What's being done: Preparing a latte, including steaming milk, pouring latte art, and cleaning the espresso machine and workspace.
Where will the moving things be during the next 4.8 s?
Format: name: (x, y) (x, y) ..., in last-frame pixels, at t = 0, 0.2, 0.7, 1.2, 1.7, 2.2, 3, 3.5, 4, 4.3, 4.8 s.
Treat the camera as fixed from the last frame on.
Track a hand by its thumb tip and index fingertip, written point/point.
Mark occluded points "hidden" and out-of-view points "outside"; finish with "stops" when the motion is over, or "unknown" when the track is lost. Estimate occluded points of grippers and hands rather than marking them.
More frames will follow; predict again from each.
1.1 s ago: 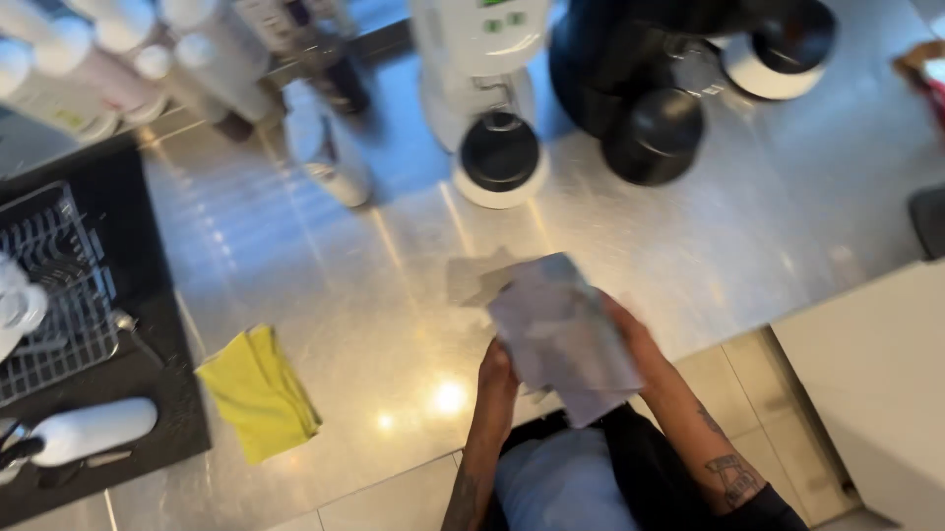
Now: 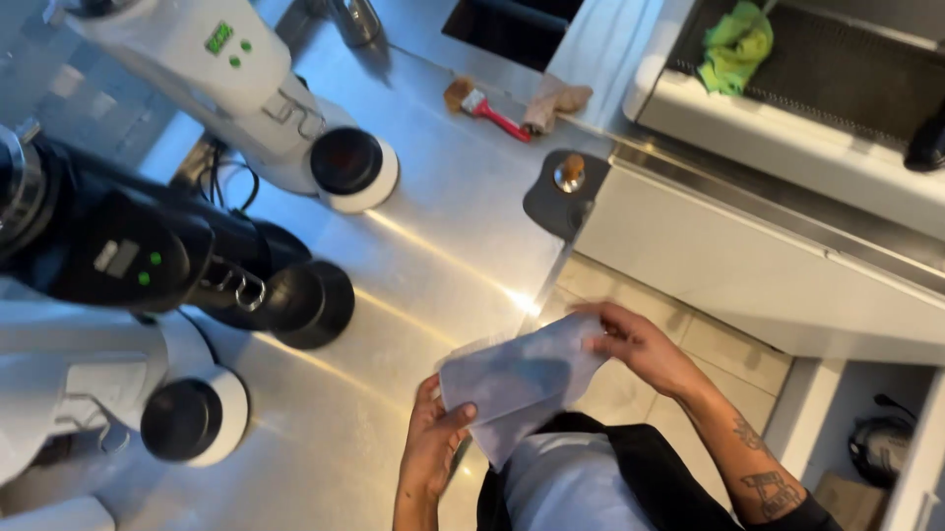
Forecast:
pale lilac cloth: (517, 381) (497, 320) outside outside stops
small brown rag: (555, 106) (555, 106) (555, 106) (555, 106) (496, 50) (533, 47) (465, 111) (403, 58) (428, 22) (440, 116) (448, 64)
red-handled brush: (484, 108) (484, 108) (484, 108) (484, 108) (484, 108) (484, 108) (388, 85) (281, 63) (348, 32) (414, 44) (404, 24)
left hand: (473, 409)/(453, 371) (448, 362)/(437, 337) (405, 202)/(405, 192) (431, 227)/(431, 217) (425, 268)/(428, 269) (440, 320)/(442, 323) (406, 121)/(402, 132) (307, 125)/(301, 131) (366, 95)/(357, 90) (423, 77)/(424, 68) (401, 60)/(403, 61)
right hand: (582, 348)/(572, 311) (567, 300)/(559, 273) outside (538, 90)/(527, 75) (492, 89)/(483, 75) (497, 89)/(509, 59) (501, 112)/(504, 82) (380, 133)/(379, 129) (429, 48)/(425, 21) (428, 146)/(420, 126) (453, 97)/(444, 65)

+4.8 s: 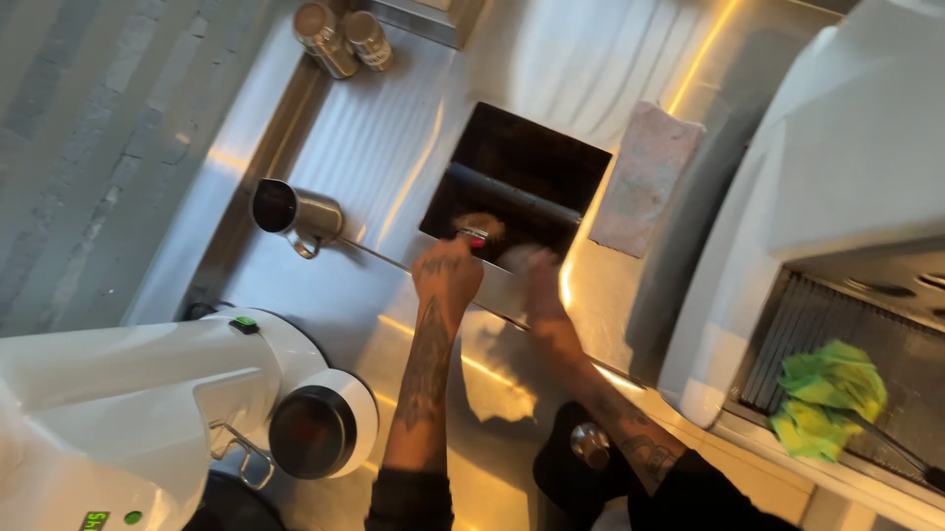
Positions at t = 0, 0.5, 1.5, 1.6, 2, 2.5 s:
small brown rag: (527, 261) (507, 184) (536, 247) (559, 254) (571, 277) (365, 104)
red-handled brush: (471, 243) (382, 190) (427, 196) (421, 198) (430, 234) (132, 216)
left hand: (465, 259)/(465, 252) (430, 286)/(426, 261) (441, 282)/(438, 255) (442, 279)/(436, 253) (442, 287)/(434, 268) (445, 309)/(408, 285)
right hand: (534, 299)/(521, 262) (498, 194)/(486, 167) (541, 277)/(532, 246) (546, 281)/(539, 253) (560, 305)/(560, 272) (375, 132)/(350, 119)

